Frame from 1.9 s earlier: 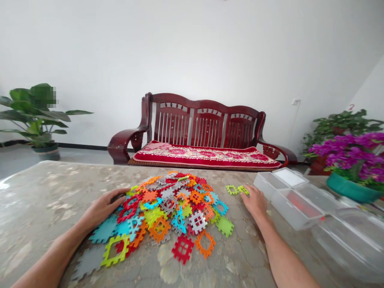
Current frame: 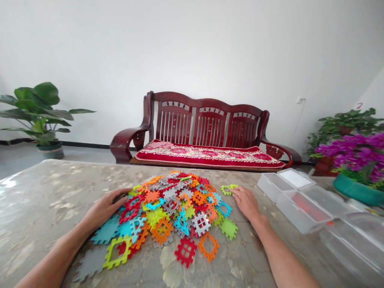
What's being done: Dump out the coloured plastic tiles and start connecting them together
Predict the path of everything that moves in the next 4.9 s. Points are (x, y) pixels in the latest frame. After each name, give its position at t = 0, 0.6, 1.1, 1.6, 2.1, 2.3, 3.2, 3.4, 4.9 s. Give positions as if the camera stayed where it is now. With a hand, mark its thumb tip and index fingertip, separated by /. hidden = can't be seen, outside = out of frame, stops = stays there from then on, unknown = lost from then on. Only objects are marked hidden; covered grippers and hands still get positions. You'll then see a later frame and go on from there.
solid light green tile: (229, 228) (229, 228) (229, 228) (227, 225) (240, 197) (237, 199) (237, 195) (230, 188) (225, 189)
right hand: (235, 194)/(229, 191) (235, 193)/(232, 189) (231, 199)/(231, 202) (230, 239)/(231, 222) (248, 204)/(241, 201) (251, 204)/(242, 199) (237, 200)/(239, 189) (229, 192)/(233, 181) (218, 219)/(220, 218)

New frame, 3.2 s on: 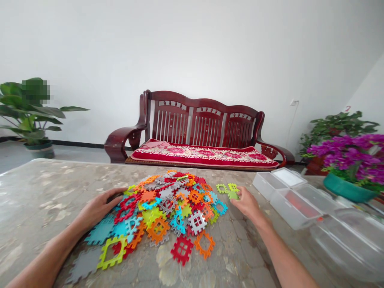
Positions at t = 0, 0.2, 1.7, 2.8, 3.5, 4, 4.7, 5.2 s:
solid light green tile: (233, 194) (226, 187) (221, 188) stops
lime frame tile: (213, 217) (213, 217) (213, 217) (226, 197) (231, 184) (233, 187) stops
solid lime tile: (186, 211) (186, 211) (186, 211) (186, 211) (186, 211) (186, 211) (186, 211) (197, 200)
right hand: (233, 199)/(235, 188) (226, 191)/(230, 180) (214, 218)/(216, 217) (228, 205)/(225, 193) (235, 191)/(230, 176) (239, 193)/(232, 179) (191, 211)/(193, 204) (189, 209)/(188, 206)

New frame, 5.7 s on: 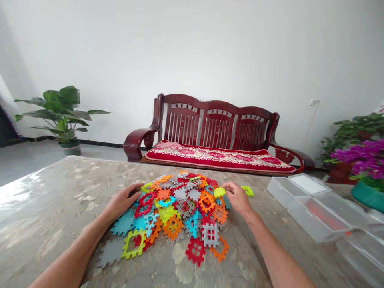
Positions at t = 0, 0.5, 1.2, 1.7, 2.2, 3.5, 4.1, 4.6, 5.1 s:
solid lime tile: (220, 192) (219, 195) (238, 189) stops
blue tile with round hole: (247, 212) (247, 212) (247, 212) (247, 212) (247, 212) (247, 212) (247, 212) (246, 206) (265, 199)
solid light blue tile: (227, 202) (227, 202) (227, 202) (227, 202) (228, 201) (254, 202) stops
left hand: (143, 191)/(144, 185) (148, 191)/(150, 185) stops
right hand: (225, 192)/(222, 188) (222, 202)/(216, 187) (238, 193)/(237, 180) (236, 193)/(234, 182) (231, 208)/(226, 197) (261, 209)/(253, 196) (253, 206)/(250, 199) (249, 211)/(244, 205) (267, 199)/(265, 193)

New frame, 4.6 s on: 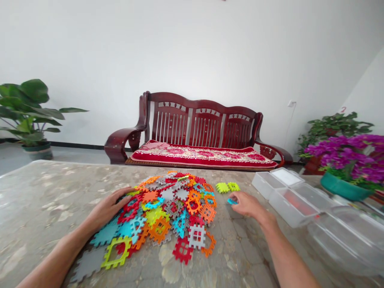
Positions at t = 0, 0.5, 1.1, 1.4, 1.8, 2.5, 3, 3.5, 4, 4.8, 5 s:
blue tile with round hole: (232, 202) (249, 193) (246, 189) (243, 187) stops
solid light blue tile: (240, 197) (240, 198) (240, 198) (240, 198) (240, 197) (250, 196) stops
blue tile with square hole: hidden hidden hidden hidden (208, 194) (208, 194) (208, 194) (208, 194) (208, 193) (230, 204) (231, 203)
right hand: (236, 206)/(231, 201) (252, 193)/(250, 188) (246, 192)/(243, 190) (245, 190)/(242, 187) (241, 194)/(243, 192) (250, 200)/(249, 197) (226, 200)/(221, 195) (213, 194)/(212, 197) (213, 191)/(214, 192) (235, 210)/(232, 202) (236, 208)/(232, 202)

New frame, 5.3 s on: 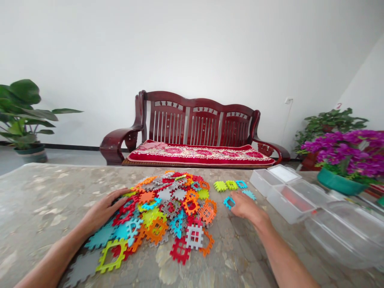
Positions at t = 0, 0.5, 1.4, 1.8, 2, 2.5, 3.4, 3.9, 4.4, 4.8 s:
blue tile with square hole: (229, 202) (231, 198) (241, 183) stops
light blue cut-out tile: hidden hidden hidden hidden hidden hidden (217, 196) (220, 199) (251, 191) (240, 193)
right hand: (237, 207)/(231, 202) (235, 203)/(233, 199) (245, 187)/(243, 183) (220, 203)/(215, 197) (215, 202)/(208, 196) (203, 192)/(197, 191) (221, 202)/(218, 194) (222, 205)/(220, 197) (250, 195)/(255, 190) (236, 193)/(235, 188)

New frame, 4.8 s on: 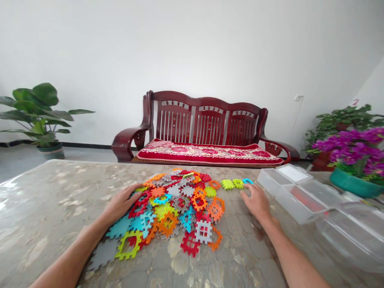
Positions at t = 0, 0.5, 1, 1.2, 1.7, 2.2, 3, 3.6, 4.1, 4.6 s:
light blue cut-out tile: (248, 191) (257, 194) stops
orange frame tile: (199, 201) (199, 201) (199, 201) (199, 201) (199, 201) (199, 201) (199, 201) (214, 202) (224, 193) (239, 200)
pile of coloured plastic tiles: (170, 208) (171, 210) (172, 210) (173, 209) (174, 211) (182, 212) stops
left hand: (143, 192)/(144, 187) (140, 190)/(143, 184) (141, 191)/(144, 185) (142, 192)/(145, 184) (146, 192)/(147, 182) (152, 187)/(153, 177) (149, 186)/(153, 182) (146, 191)/(149, 187) stops
right hand: (243, 191)/(242, 186) (218, 213)/(213, 197) (217, 202)/(214, 195) (218, 200)/(215, 195) (221, 196)/(216, 193) (220, 196)/(216, 194) (222, 196)/(217, 192) (212, 208)/(209, 193) (223, 198)/(222, 187) (239, 203)/(237, 191)

